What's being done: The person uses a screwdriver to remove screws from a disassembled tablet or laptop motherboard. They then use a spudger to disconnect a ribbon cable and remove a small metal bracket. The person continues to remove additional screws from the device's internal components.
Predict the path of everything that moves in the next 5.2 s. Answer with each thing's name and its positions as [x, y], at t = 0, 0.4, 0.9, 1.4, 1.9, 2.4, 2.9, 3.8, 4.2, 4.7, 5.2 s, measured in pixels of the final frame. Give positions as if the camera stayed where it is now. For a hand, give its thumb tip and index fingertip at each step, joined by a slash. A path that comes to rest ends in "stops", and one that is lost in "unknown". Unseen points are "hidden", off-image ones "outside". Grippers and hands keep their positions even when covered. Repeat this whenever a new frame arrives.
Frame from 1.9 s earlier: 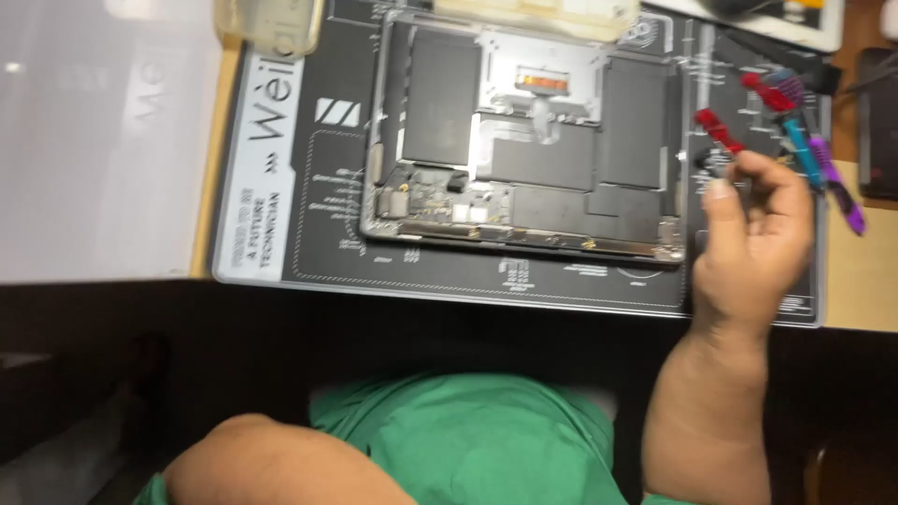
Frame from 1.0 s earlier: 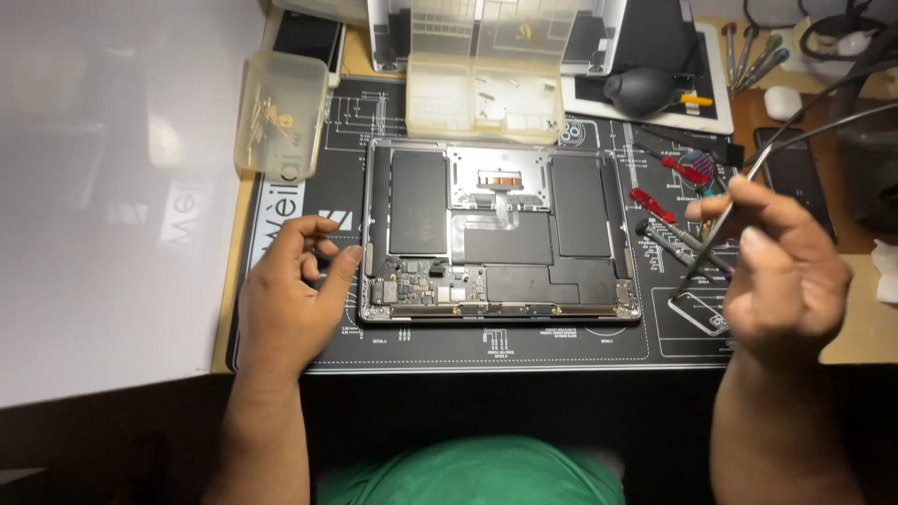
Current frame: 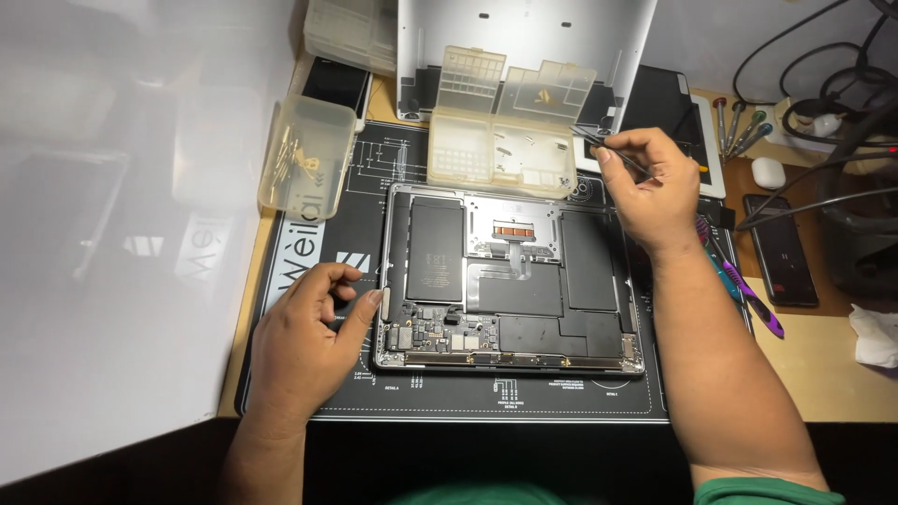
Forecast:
black tweezers: [612, 151] [613, 162] [596, 170] [543, 160] [537, 153] [582, 136] [610, 168] [476, 277] [471, 271] [476, 273] [521, 308]
small metal bracket: [501, 135] [501, 135] [501, 135] [501, 135] [500, 130] [518, 130] [546, 177] [444, 341] [443, 334] [443, 340] [443, 341]
left hand: [374, 297]/[357, 284] [373, 297]/[355, 284] [374, 295]/[355, 281] [374, 294]/[359, 282] [374, 295]/[358, 283] [376, 293]/[359, 279] [377, 292]/[359, 284] [421, 363]/[427, 347] [426, 364]/[433, 335] stops
right hand: [605, 148]/[608, 142] [610, 166]/[612, 161] [590, 176]/[593, 168] [537, 162]/[536, 154] [531, 157]/[529, 149] [573, 136]/[570, 133] [609, 170]/[607, 169] [465, 279]/[476, 306] [455, 279]/[472, 317] [463, 277]/[472, 298] [514, 317]/[507, 322]

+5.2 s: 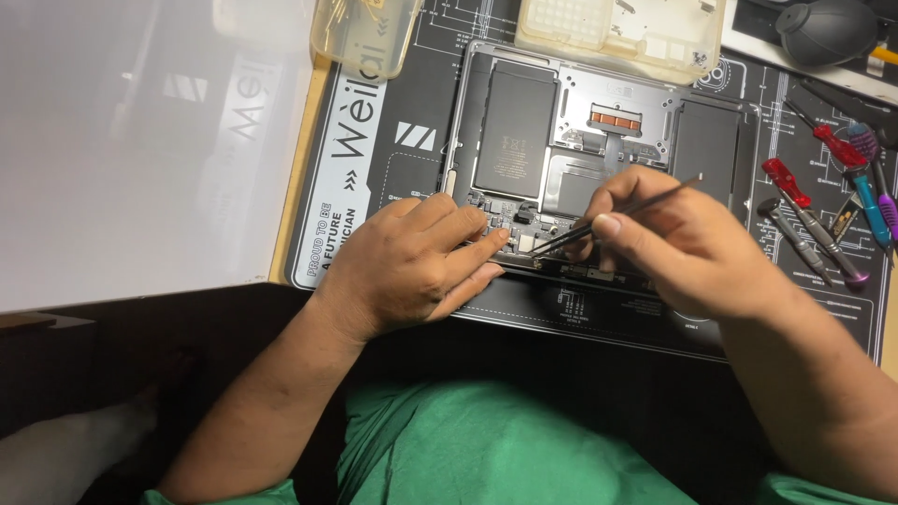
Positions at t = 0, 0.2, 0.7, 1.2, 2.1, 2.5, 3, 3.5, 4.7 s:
black tweezers: [617, 215] [592, 242] [537, 300] [533, 300] [530, 302] [530, 302] [700, 252] hidden [827, 173]
silver screwdriver with purple cap: [826, 244] [826, 244] [826, 244] [826, 244] [826, 244] [826, 244] [826, 244] [826, 244] [855, 238]
right hand: [607, 224]/[595, 229] [646, 285]/[634, 270] [545, 264]/[519, 238] [537, 264]/[520, 237] [537, 264]/[519, 239] [537, 265]/[520, 239] [673, 252]/[693, 219] [862, 195]/[879, 177] [840, 255]/[835, 238]

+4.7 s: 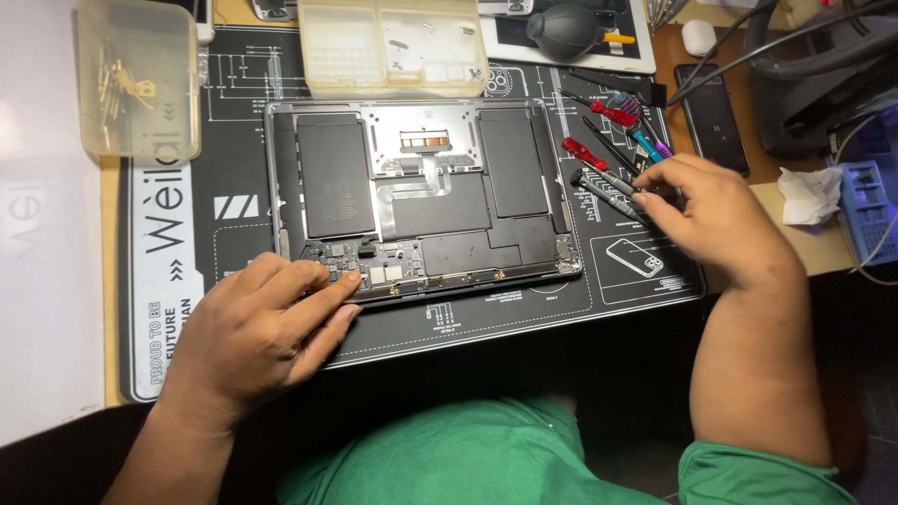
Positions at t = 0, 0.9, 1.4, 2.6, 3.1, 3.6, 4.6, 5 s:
silver screwdriver with purple cap: [626, 189] [636, 196] [642, 211] [683, 186] outside outside outside [414, 255]
small red-handled screwdriver: [585, 154] [585, 154] [616, 170] [601, 189] stops
right hand: [645, 201]/[639, 189] [656, 214]/[628, 176] [667, 221]/[658, 187] [693, 190]/[692, 143] outside outside [462, 1]/outside [465, 246]/[458, 237]

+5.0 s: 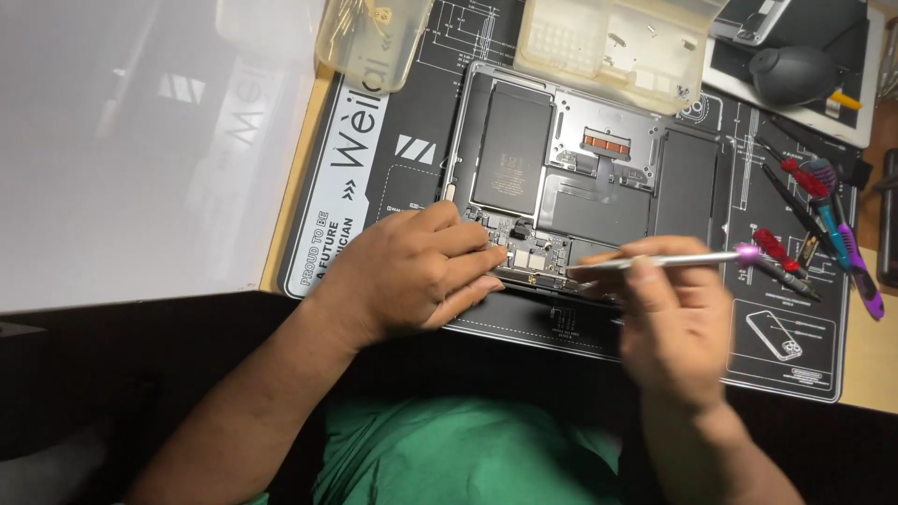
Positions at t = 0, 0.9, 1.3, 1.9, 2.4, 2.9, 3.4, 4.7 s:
silver screwdriver with purple cap: [665, 261] [587, 262] [589, 264] [587, 262] [608, 263] [589, 261] stops
left hand: [495, 283]/[499, 251] [506, 269]/[497, 258] [503, 267]/[498, 259] [503, 268]/[498, 257] [504, 266]/[496, 258] [502, 265]/[492, 257] [496, 262]/[483, 262] [496, 262]/[472, 265]
right hand: [637, 262]/[629, 250] [559, 261]/[550, 254] [563, 265]/[556, 258] [561, 266]/[554, 257] [572, 262]/[565, 254] [564, 257]/[563, 245] [561, 253]/[558, 241] [554, 254]/[554, 247]

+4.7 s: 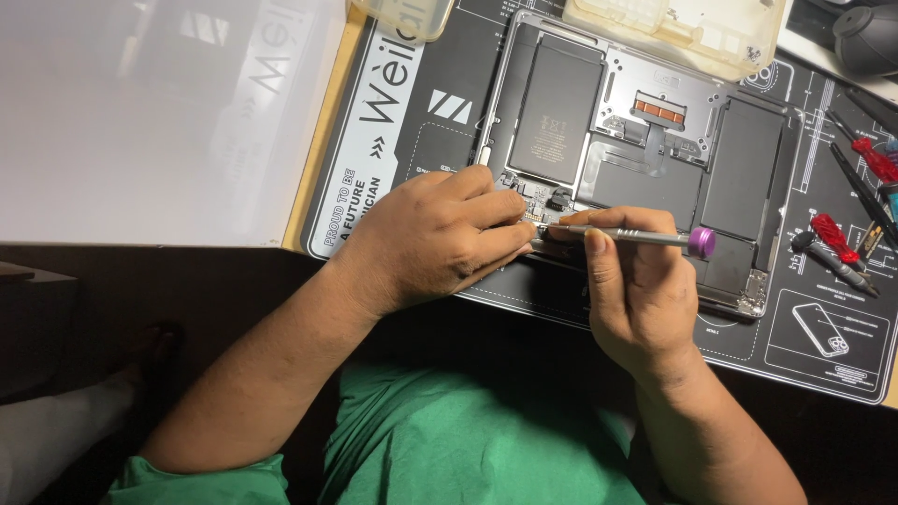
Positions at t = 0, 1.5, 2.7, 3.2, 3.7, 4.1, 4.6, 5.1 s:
silver screwdriver with purple cap: [627, 234] [595, 203] [604, 213] [604, 210] [605, 216] [606, 216] [599, 214] [610, 218]
left hand: [528, 235]/[501, 238] [527, 228]/[514, 223] stops
right hand: [593, 230]/[593, 222] [569, 226]/[570, 208] [574, 233]/[569, 214] [573, 231]/[573, 213] [566, 235]/[575, 214] [564, 233]/[574, 214] [560, 229]/[573, 214] [567, 222]/[576, 214]

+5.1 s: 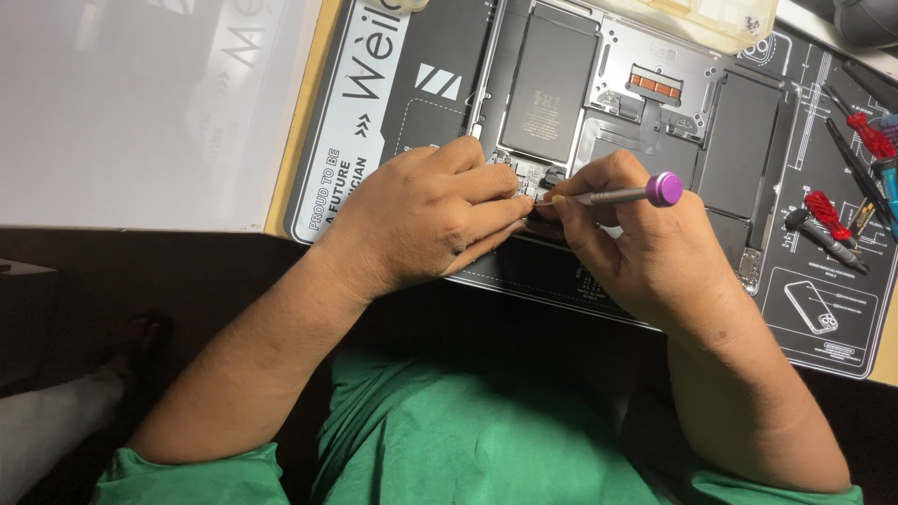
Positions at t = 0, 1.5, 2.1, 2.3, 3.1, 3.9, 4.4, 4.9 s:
silver screwdriver with purple cap: [608, 196] [587, 198] [581, 186] [581, 189] [584, 192] [584, 193] [585, 185] [578, 193]
left hand: [518, 211]/[512, 204] [515, 209]/[495, 212] [516, 207]/[511, 203] [524, 207]/[497, 209] [522, 205]/[500, 206] [520, 204]/[505, 204] [522, 204]/[501, 206] [519, 206]/[510, 204]
right hand: [564, 201]/[573, 192] [541, 203]/[558, 191] [560, 201]/[616, 139] [584, 191]/[622, 135] [584, 196]/[624, 153] [574, 195]/[622, 161] [579, 185]/[626, 144] [553, 195]/[600, 160]

